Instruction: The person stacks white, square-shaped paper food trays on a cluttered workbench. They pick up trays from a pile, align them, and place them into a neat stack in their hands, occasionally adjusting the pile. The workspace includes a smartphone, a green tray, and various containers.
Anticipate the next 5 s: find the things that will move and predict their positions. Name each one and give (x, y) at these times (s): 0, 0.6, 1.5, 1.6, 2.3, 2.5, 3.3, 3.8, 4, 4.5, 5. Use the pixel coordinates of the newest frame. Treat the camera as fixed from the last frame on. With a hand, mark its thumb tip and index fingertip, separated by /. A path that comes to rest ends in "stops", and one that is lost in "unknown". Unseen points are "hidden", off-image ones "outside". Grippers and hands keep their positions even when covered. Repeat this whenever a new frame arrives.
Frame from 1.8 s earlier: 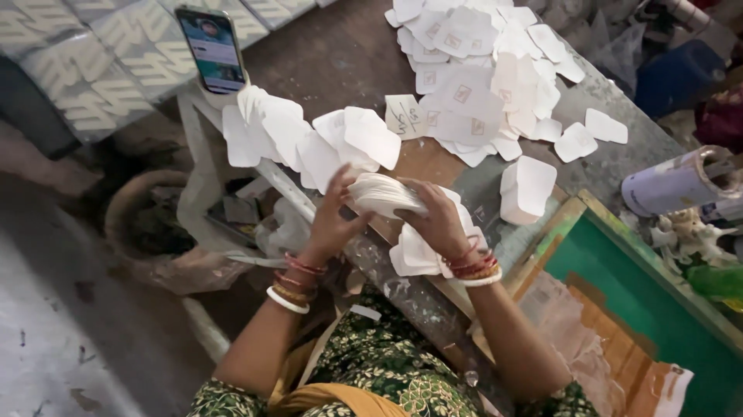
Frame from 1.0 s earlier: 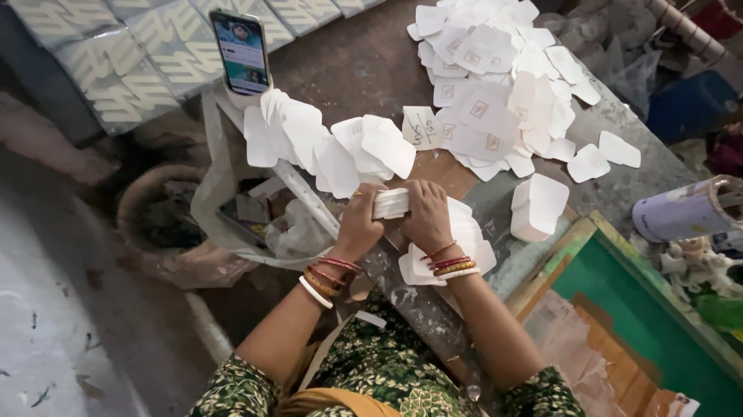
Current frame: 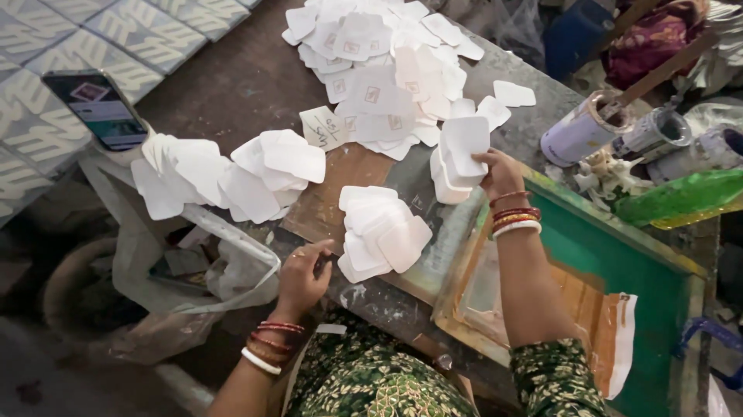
stack of white paper trays: hidden hidden (340, 286) (342, 290) (350, 277) (350, 277) (353, 274) (332, 275) (324, 271) (321, 282) (351, 270)
left hand: (328, 264)/(328, 242) (326, 262)/(325, 242) (317, 268)/(352, 252) (317, 270)/(350, 256) (359, 273)/(369, 261) (360, 272)/(369, 260) (348, 276)/(356, 260) (329, 276)/(348, 252) (324, 264)/(344, 252) (329, 277)/(340, 266) (358, 261)/(366, 252)
right hand: (475, 155)/(471, 145) (406, 243)/(400, 219) (373, 279)/(364, 266) (364, 292)/(352, 281) (399, 251)/(401, 246) (395, 254)/(401, 247) (389, 262)/(392, 269) (385, 244)/(391, 241) (344, 280)/(341, 272) (387, 256)/(392, 248) (371, 265)/(371, 258)

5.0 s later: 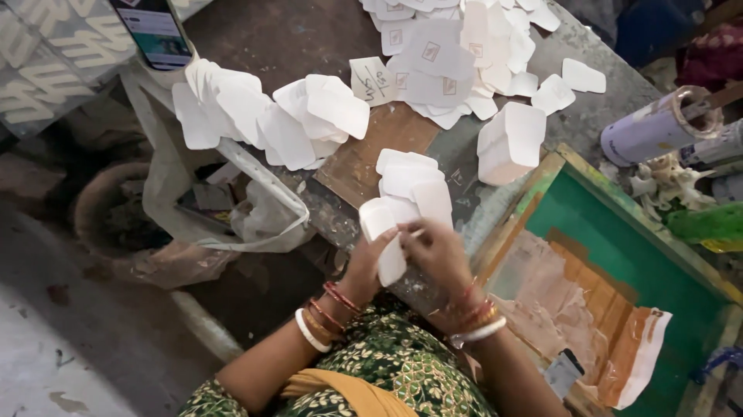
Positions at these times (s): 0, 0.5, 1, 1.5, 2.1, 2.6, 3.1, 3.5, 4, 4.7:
stack of white paper trays: (382, 239) (373, 242) (337, 241) (363, 238) (363, 243) (363, 245) (365, 249) (357, 242) (359, 242) (365, 244)
left hand: (392, 231)/(400, 223) (374, 238)/(386, 221) (345, 242)/(362, 223) (368, 241)/(386, 222) (370, 245)/(388, 230) (370, 247)/(387, 233) (355, 228)/(384, 226) (366, 243)/(378, 226) (369, 240)/(383, 228) (376, 240)/(385, 229)
right hand: (403, 238)/(404, 230) (394, 245)/(393, 226) (425, 206)/(413, 190) (422, 220)/(423, 213) (459, 199)/(460, 194) (466, 197)/(473, 174) (389, 270)/(385, 271) (424, 208)/(422, 193) (406, 236)/(412, 213) (411, 240)/(414, 236)

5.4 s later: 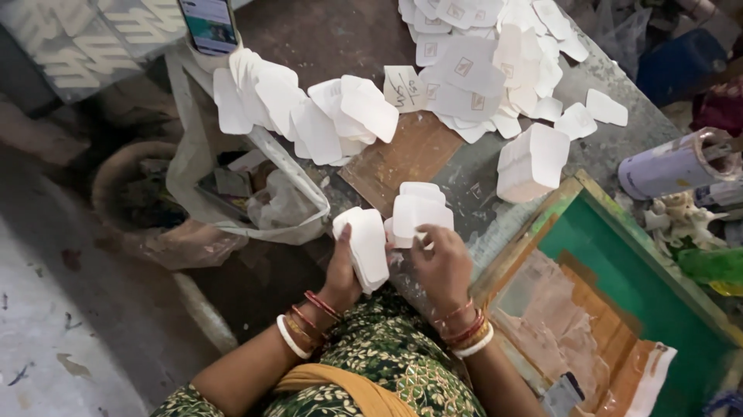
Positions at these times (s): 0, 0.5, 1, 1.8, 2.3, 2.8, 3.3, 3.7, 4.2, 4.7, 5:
stack of white paper trays: (363, 247) (364, 247) (370, 252) (365, 253) (368, 253) (367, 254) (373, 255) (368, 258) (367, 256) (372, 259) (366, 257)
left hand: (347, 229)/(381, 228) (370, 241)/(384, 231) (379, 248)/(396, 241) (373, 246)/(383, 233) (378, 246)/(388, 237) (369, 240)/(383, 237) (378, 249)/(392, 246) (352, 237)/(384, 239) (354, 235)/(387, 233) (359, 237)/(393, 239) (361, 239)/(389, 239)
right hand: (413, 245)/(419, 237) (425, 255)/(419, 234) (432, 246)/(433, 237) (420, 238)/(438, 222) (423, 233)/(427, 226) (423, 248)/(426, 238) (393, 269)/(391, 257) (421, 234)/(427, 220) (411, 252)/(411, 240) (454, 239)/(452, 225) (415, 230)/(410, 219)

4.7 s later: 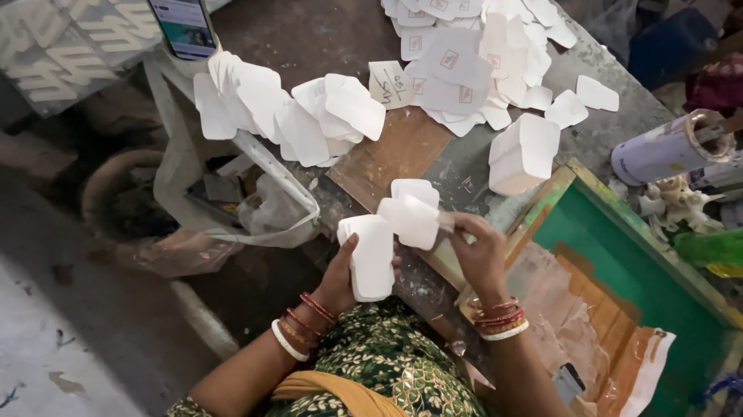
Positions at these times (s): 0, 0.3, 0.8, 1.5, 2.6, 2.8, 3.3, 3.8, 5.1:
stack of white paper trays: (368, 255) (362, 253) (362, 250) (365, 247) (367, 247) (367, 249) (356, 246) (358, 250) (417, 214)
left hand: (353, 233)/(388, 233) (356, 235)/(384, 233) (340, 227)/(379, 222) (354, 233)/(376, 221) (364, 231)/(381, 224) (366, 234)/(383, 227) (360, 237)/(377, 230) (362, 241)/(378, 231) (403, 226)/(390, 175)
right hand: (450, 230)/(447, 216) (410, 223)/(405, 212) (398, 233)/(397, 214) (443, 218)/(445, 211) (425, 227)/(444, 227) (417, 232)/(425, 229) (430, 219)/(435, 214) (422, 217)/(447, 211) (443, 238)/(453, 197)

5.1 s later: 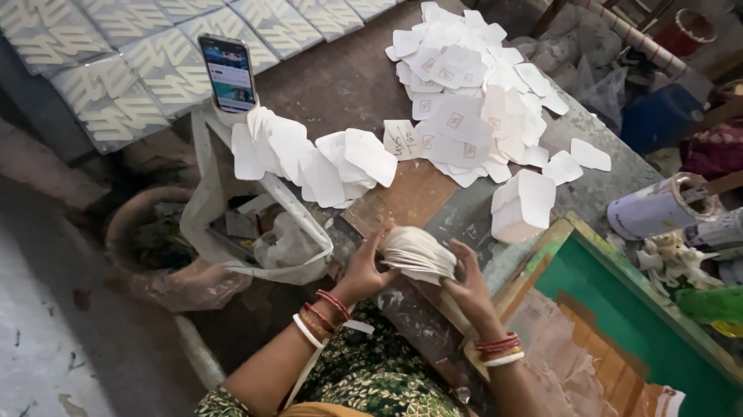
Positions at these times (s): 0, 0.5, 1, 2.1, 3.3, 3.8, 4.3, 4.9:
stack of white paper trays: (418, 254) (420, 254) (420, 257) (523, 200) (541, 190) stops
loose pile of white paper trays: (313, 159) (313, 159) (313, 159) (312, 163) (330, 142) (425, 233) (447, 230) (447, 230)
small stack of white paper trays: hidden hidden hidden hidden hidden (352, 188) (353, 178) (394, 264)
left hand: (405, 268)/(394, 220) (405, 269)/(407, 225) (410, 268)/(414, 232) (313, 173)/(301, 148) (352, 168)/(318, 130) (417, 219)/(410, 210) (344, 169)/(342, 166) (382, 248)/(414, 237)
right hand: (443, 281)/(451, 243) (442, 272)/(440, 239) (442, 266)/(444, 246) (503, 193)/(540, 173) (350, 171)/(368, 129) (441, 253)/(464, 201) (485, 249)/(487, 235) (455, 259)/(460, 236)

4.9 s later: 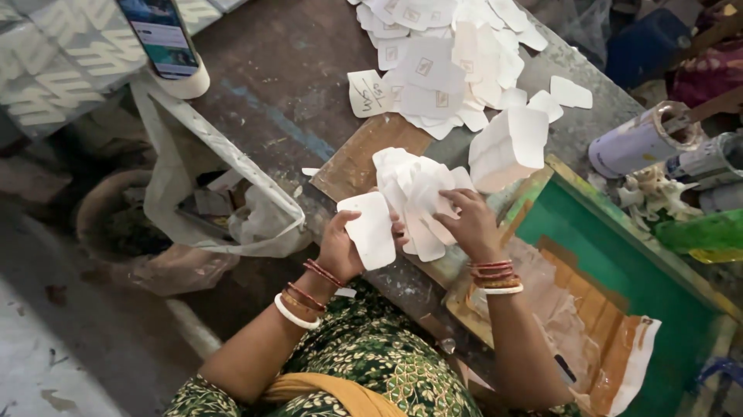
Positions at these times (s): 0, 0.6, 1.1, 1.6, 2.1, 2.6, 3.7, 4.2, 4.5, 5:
small stack of white paper trays: (369, 229) (368, 228) (360, 224) (340, 231) (364, 232) (363, 243) (375, 246) (364, 251) (351, 242) (339, 245)
left hand: (355, 215)/(389, 199) (368, 221)/(375, 217) (356, 232)/(374, 200) (345, 225)/(344, 191) (367, 231)/(371, 199) (366, 229)/(369, 203) (382, 238)/(384, 211) (365, 240)/(371, 211) (376, 259)/(358, 211) (354, 246)/(339, 210)
right hand: (434, 216)/(438, 193) (474, 205)/(486, 194) (401, 245)/(403, 233) (438, 180)/(429, 164) (381, 236)/(389, 223) (436, 200)/(445, 183) (440, 198)/(448, 192) (415, 214)/(432, 199) (395, 246)/(401, 243) (429, 225)/(430, 193)

